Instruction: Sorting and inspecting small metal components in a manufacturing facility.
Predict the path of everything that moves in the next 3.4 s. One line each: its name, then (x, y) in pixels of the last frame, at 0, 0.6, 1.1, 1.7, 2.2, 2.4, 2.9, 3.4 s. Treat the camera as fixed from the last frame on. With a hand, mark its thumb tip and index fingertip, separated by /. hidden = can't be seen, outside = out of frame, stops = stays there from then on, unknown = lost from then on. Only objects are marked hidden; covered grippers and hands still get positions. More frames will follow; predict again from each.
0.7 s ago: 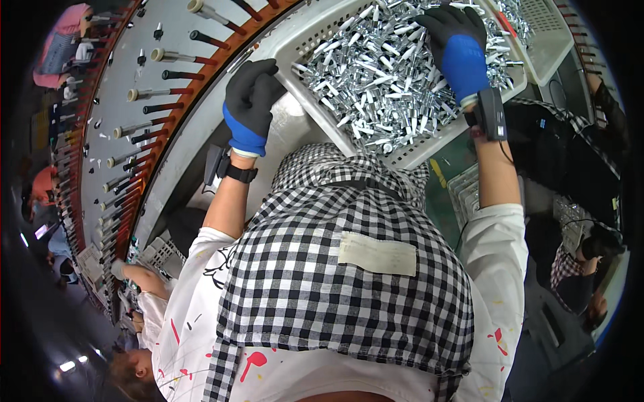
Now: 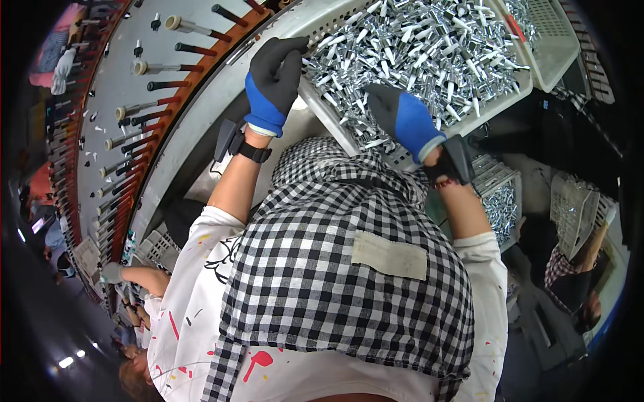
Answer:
silver cap with white nozzle: hidden hidden (379, 94) (379, 150) (408, 107) (416, 103) (424, 92) (420, 77)
silver cap with white nozzle: hidden outside (184, 17) (113, 67) (117, 94) (120, 106) (367, 78) (385, 75)
silver cap with white nozzle: hidden outside outside outside (147, 57) (202, 43) (339, 41) (348, 57)
left hand: (297, 54)/(304, 44) (266, 40)/(263, 24) (201, 2)/outside (119, 44)/(110, 35) (126, 45)/(148, 34) (145, 64)/(162, 50) (321, 20)/(373, 22) (345, 49)/(382, 28)
right hand: (371, 104)/(366, 92) (379, 83)/(382, 85) (378, 100)/(382, 89) (387, 140)/(381, 135) (412, 116)/(406, 107) (420, 115)/(415, 107) (419, 118)/(421, 100) (409, 101)/(408, 81)

